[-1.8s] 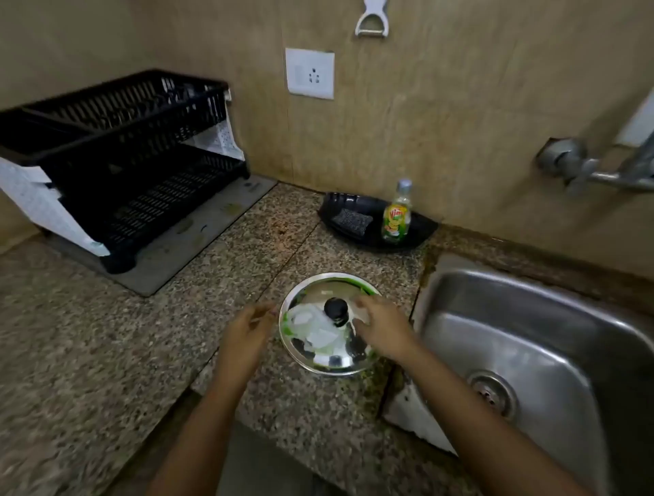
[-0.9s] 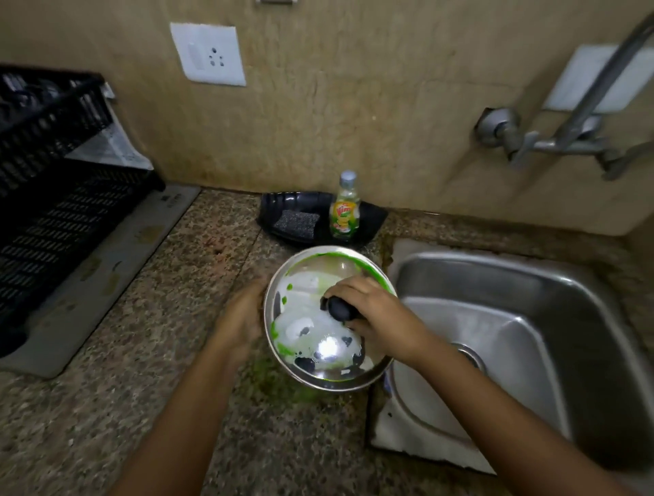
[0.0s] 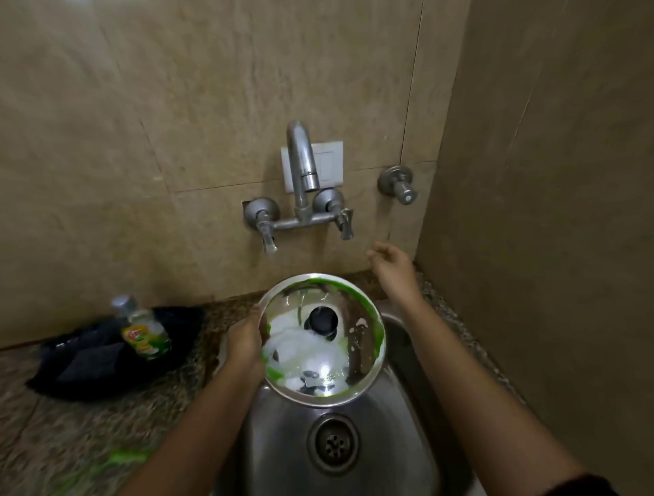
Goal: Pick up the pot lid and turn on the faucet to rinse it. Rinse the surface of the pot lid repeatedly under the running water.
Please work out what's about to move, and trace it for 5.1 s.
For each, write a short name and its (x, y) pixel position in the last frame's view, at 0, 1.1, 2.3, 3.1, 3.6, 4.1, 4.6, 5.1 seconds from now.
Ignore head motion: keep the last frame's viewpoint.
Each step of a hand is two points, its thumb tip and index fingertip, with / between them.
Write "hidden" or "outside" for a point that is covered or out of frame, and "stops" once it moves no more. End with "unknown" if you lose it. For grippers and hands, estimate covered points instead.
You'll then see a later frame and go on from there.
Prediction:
steel pot lid with black knob: (321, 339) (329, 344) (319, 308) (302, 319) (323, 329) (323, 317) (319, 328) (315, 348)
left hand: (261, 304)/(274, 316) (264, 311)/(283, 319) (261, 302)/(282, 306) (247, 301)/(262, 311) (267, 290)/(283, 300) (270, 293)/(281, 297) (273, 288)/(283, 303) (286, 283)/(298, 298)
right hand: (369, 254)/(369, 246) (270, 321)/(278, 301) (294, 352)/(274, 334) (357, 328)/(344, 301) (310, 268)/(307, 268) (317, 250)/(325, 253) (322, 261)/(318, 256) (287, 284)/(279, 280)

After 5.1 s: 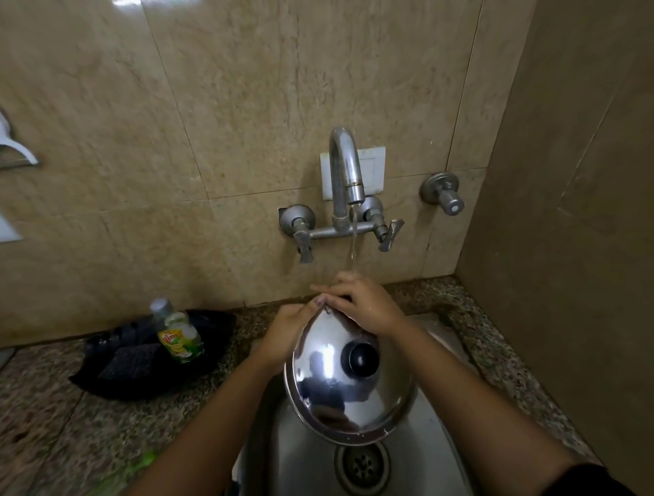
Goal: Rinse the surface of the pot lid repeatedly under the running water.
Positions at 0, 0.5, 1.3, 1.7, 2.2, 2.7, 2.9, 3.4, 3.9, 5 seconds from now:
steel pot lid with black knob: (352, 368) (350, 360) (346, 346) (358, 355) (343, 348) (342, 381) (350, 375) (349, 346) (353, 349) (365, 356)
left hand: (323, 297)/(333, 313) (315, 305)/(322, 318) (289, 322)/(306, 341) (298, 313)/(314, 331) (286, 320)/(296, 343) (275, 351)/(309, 357) (291, 346)/(319, 350) (287, 323)/(317, 329) (288, 324)/(320, 334) (321, 331)/(329, 329)
right hand: (323, 297)/(314, 291) (346, 287)/(339, 281) (318, 400)/(298, 370) (375, 326)/(362, 299) (392, 361)/(374, 341) (374, 339)/(370, 338) (382, 334)/(387, 333) (372, 367)/(368, 325) (355, 379)/(341, 340) (352, 276)/(349, 286)

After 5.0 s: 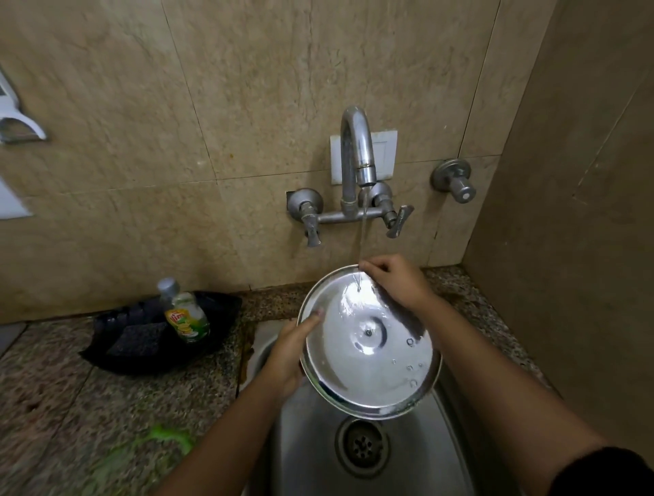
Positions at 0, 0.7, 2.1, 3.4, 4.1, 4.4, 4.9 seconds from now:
steel pot lid with black knob: (369, 341) (368, 350) (356, 329) (364, 356) (356, 353) (349, 338) (345, 317)
left hand: (327, 314)/(334, 313) (340, 314)/(343, 305) (328, 293)/(331, 289) (345, 307)/(349, 305) (329, 290)/(339, 303) (291, 296)/(312, 313) (281, 289)/(306, 305)
right hand: (358, 261)/(355, 271) (332, 277)/(334, 277) (368, 255)/(370, 266) (322, 296)/(330, 297) (333, 282)/(331, 282) (395, 287)/(389, 296) (365, 355)/(364, 311)

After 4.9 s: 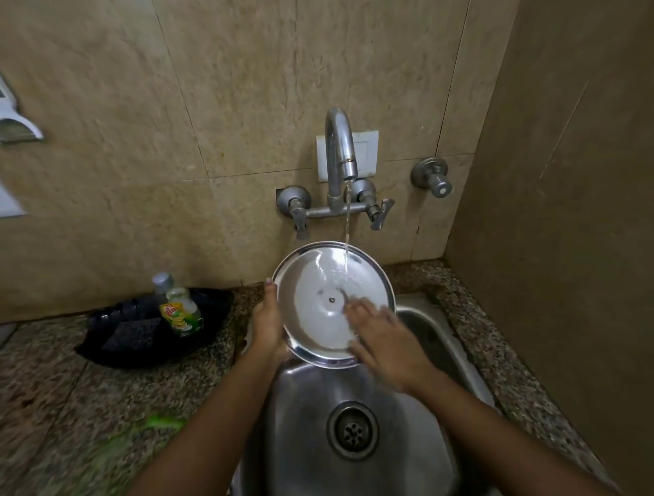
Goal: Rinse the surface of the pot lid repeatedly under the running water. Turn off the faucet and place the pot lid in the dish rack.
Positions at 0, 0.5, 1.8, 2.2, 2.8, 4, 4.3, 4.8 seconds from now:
steel pot lid with black knob: (332, 304) (334, 305) (347, 318) (346, 318) (340, 327) (373, 317) (336, 318) (314, 311)
left hand: (272, 279)/(296, 294) (276, 281)/(297, 297) (303, 278)/(313, 279) (306, 276)/(317, 281) (311, 290)/(314, 300) (335, 275)/(341, 283) (290, 278)/(296, 288) (259, 274)/(265, 291)
right hand: (351, 338)/(350, 298) (341, 346)/(334, 305) (374, 263)/(378, 283) (348, 253)/(339, 248) (343, 263)/(340, 264) (405, 262)/(409, 246) (369, 225)/(373, 223) (374, 228)/(382, 211)

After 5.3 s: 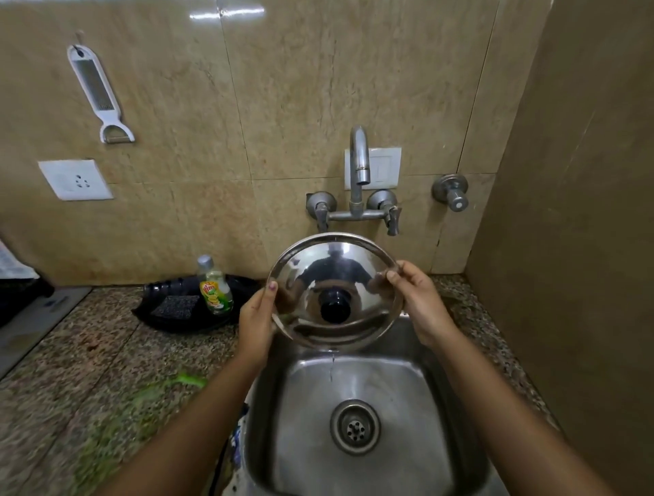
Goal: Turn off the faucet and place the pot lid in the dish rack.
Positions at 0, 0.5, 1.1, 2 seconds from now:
steel pot lid with black knob: (335, 291) (272, 268) outside outside
left hand: (276, 282)/(292, 288) (210, 270)/(227, 272) outside outside
right hand: (389, 274)/(379, 277) (319, 238)/(308, 242) (49, 197)/(49, 195) outside

